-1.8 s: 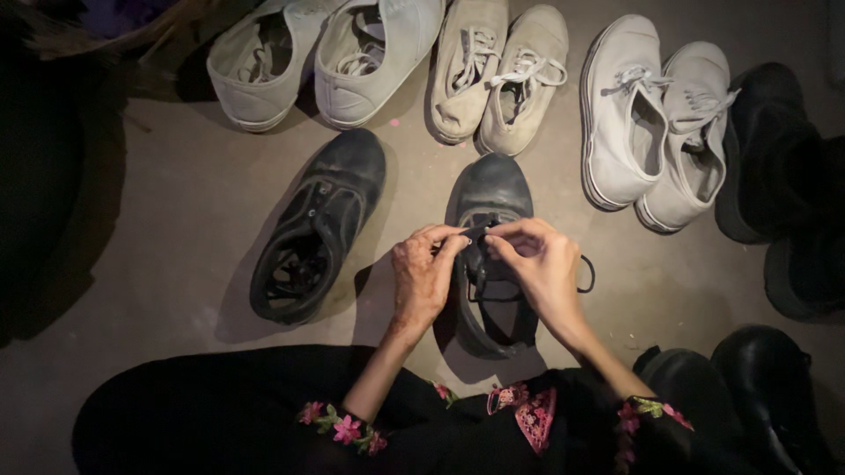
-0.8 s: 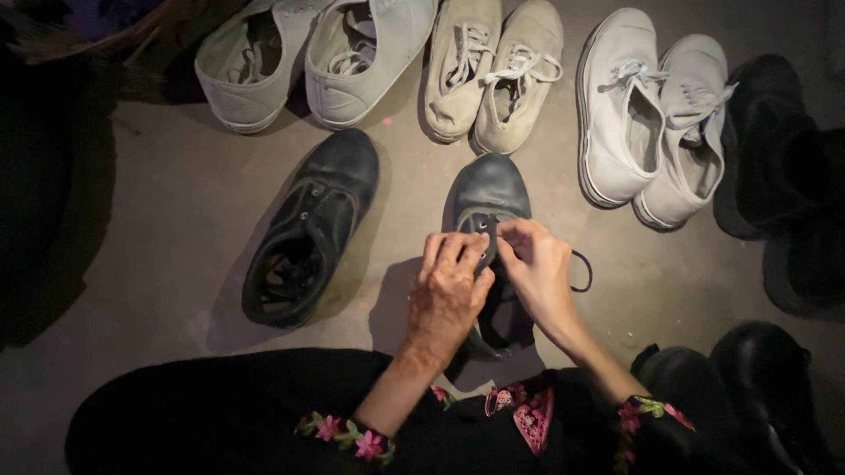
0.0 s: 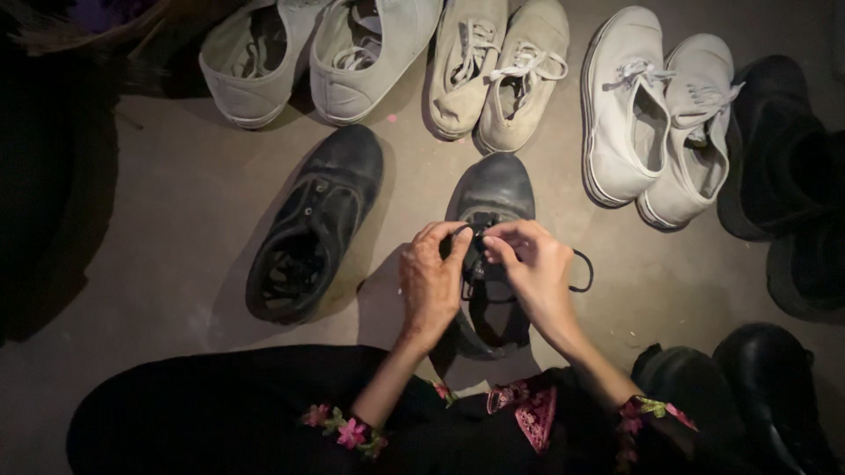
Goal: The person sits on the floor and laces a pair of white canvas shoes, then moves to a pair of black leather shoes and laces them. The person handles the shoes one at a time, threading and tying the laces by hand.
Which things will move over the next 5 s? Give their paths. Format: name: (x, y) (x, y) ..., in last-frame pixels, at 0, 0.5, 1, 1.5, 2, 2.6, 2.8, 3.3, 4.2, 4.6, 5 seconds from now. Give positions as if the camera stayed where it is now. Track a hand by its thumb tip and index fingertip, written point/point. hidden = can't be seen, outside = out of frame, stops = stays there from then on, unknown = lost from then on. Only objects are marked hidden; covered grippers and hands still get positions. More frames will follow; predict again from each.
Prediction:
black shoelace: (481, 237) (479, 241) (493, 234) (494, 232) (484, 227) (485, 228) (457, 205) (467, 222) (554, 167) (522, 162) (476, 198)
left hand: (468, 229)/(462, 229) (460, 232)/(458, 228) (488, 253)/(476, 238) (484, 238)/(483, 227) (458, 204)/(462, 202) (457, 227)/(467, 234) (395, 165)/(413, 164) (421, 159)/(436, 145) (460, 185)/(446, 182) (448, 162)/(443, 155) (472, 200)/(433, 141)
right hand: (491, 239)/(491, 233) (484, 240)/(486, 233) (494, 239)/(509, 230) (500, 245)/(518, 227) (506, 247)/(507, 224) (525, 252)/(525, 229) (528, 256)/(525, 232) (539, 229)/(542, 196) (719, 147)/(721, 152) (641, 181)/(640, 179) (506, 262)/(514, 247)

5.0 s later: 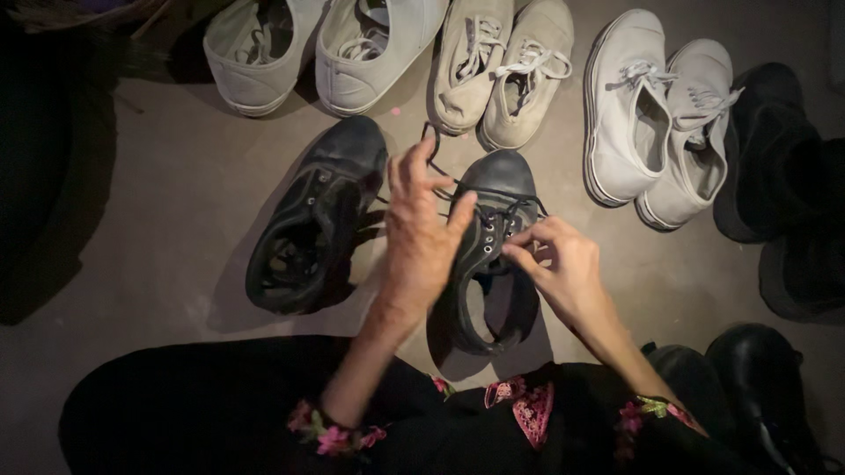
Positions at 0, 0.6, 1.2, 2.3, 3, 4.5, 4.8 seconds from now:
black shoelace: (481, 193) (502, 213) (461, 196) (562, 171) (522, 187) (506, 177) (504, 172)
left hand: (478, 195)/(441, 132) (508, 253)/(492, 206) (446, 214)/(439, 209) (491, 179)/(508, 157) (462, 177)/(462, 175) (497, 263)/(499, 242) (512, 253)/(507, 243)
right hand: (508, 259)/(516, 244) (644, 224)/(624, 240) (512, 273)/(515, 237) (675, 194)/(661, 207) (609, 212)/(589, 188) (532, 230)/(528, 222) (532, 229)/(529, 221)

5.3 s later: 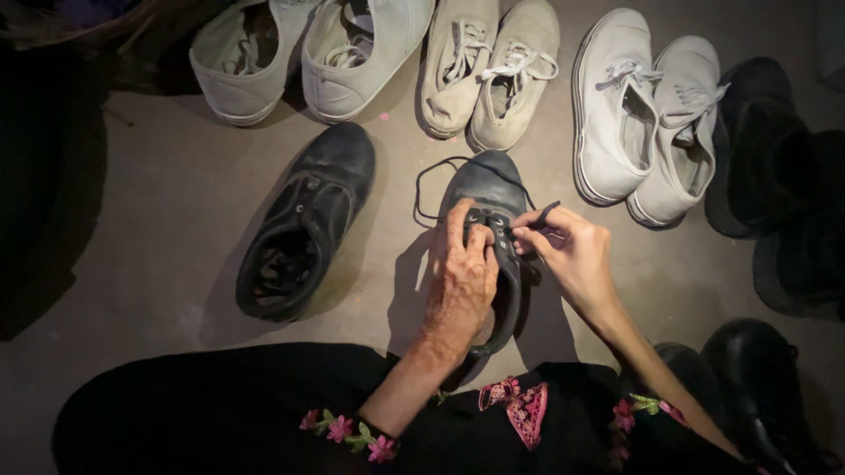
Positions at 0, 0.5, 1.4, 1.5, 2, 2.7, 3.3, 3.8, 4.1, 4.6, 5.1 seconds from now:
black shoelace: (494, 173) (494, 174) (497, 176) (495, 176) (497, 175) (494, 177) (493, 175) (484, 174) (496, 189) (443, 219) (382, 184)
left hand: (491, 249)/(484, 236) (491, 249)/(489, 239) (492, 241)/(490, 235) (497, 238)/(489, 236) (507, 257)/(495, 238) (488, 238)/(484, 230) (492, 251)/(486, 237) (470, 215)/(461, 205) (451, 179)/(446, 188) (349, 202)/(355, 200) (178, 123)/(212, 139)
right hand: (521, 230)/(517, 222) (523, 238)/(518, 228) (518, 236)/(515, 226) (519, 235)/(517, 231) (513, 236)/(519, 226) (510, 227)/(514, 210) (512, 228)/(520, 220) (517, 240)/(532, 205) (530, 222)/(538, 192) (553, 197)/(548, 171) (555, 200)/(554, 186)

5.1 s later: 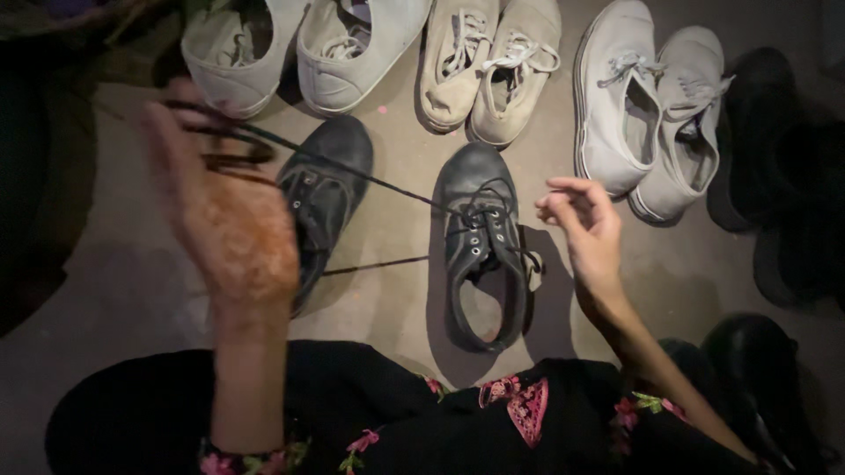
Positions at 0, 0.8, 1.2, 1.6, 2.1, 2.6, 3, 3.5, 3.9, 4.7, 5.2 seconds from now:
black shoelace: (376, 182) (485, 211) (473, 209) (462, 210) (436, 212) (547, 230) (543, 272) (552, 255) (529, 238) (482, 229) (477, 230)
left hand: (169, 123)/(204, 139) (470, 239)/(454, 223) (453, 244)/(422, 225) (440, 248)/(429, 232) (400, 201)/(408, 209) (535, 229)/(528, 217) (489, 295)/(480, 281) (478, 284)/(471, 228) (483, 253)/(465, 235) (459, 243)/(454, 235) (466, 241)/(463, 232)
right hand: (554, 196)/(554, 182) (483, 250)/(502, 206) (493, 240)/(509, 200) (492, 239)/(508, 202) (494, 238)/(509, 203) (597, 223)/(550, 206) (611, 219)/(602, 201) (574, 212)/(576, 171) (490, 311)/(493, 296) (491, 245)/(488, 237) (484, 246)/(487, 234)

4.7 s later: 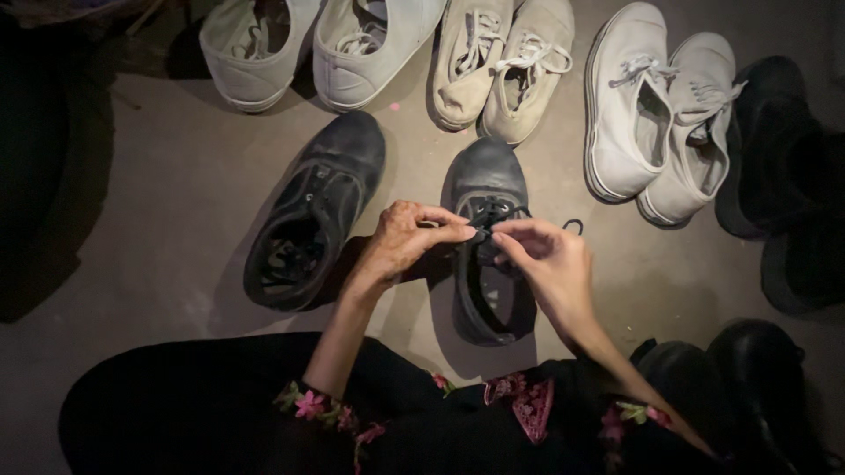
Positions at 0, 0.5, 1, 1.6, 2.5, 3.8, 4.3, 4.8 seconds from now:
black shoelace: (491, 223) (486, 223) (464, 211) (435, 197) (540, 185) (514, 198) (508, 208) (500, 196)
left hand: (468, 236)/(463, 229) (475, 234)/(473, 225) (398, 160)/(406, 163) (397, 171)/(392, 177) (535, 207)/(550, 201) (486, 249)/(490, 216) (497, 259)/(496, 222) (498, 247)/(495, 212)
right hand: (499, 239)/(496, 231) (492, 240)/(495, 229) (502, 259)/(506, 218) (502, 251)/(513, 212) (555, 206)/(543, 195) (536, 224)/(532, 210) (529, 231)/(540, 198) (513, 233)/(525, 186)

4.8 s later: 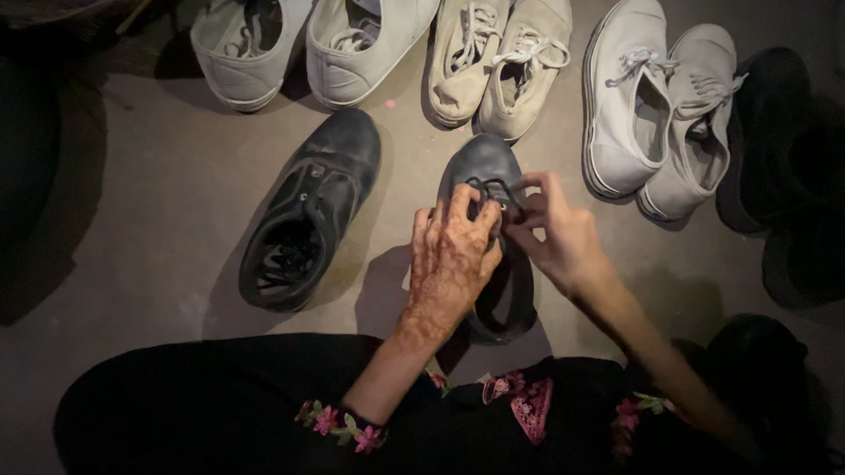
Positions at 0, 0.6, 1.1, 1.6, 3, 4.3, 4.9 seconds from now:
black shoelace: (498, 193) (494, 195) (496, 206) (505, 214) (491, 211) (453, 206) (491, 266)
left hand: (496, 245)/(493, 210) (478, 241)/(493, 220) (483, 245)/(485, 222) (503, 250)/(495, 229) (495, 211)/(487, 198) (391, 198)/(403, 214) (486, 215)/(489, 205)
right hand: (511, 230)/(523, 183) (508, 231)/(519, 192) (494, 255)/(513, 198) (527, 239)/(556, 195) (509, 253)/(515, 230) (505, 260)/(516, 220) (516, 310)/(492, 275)

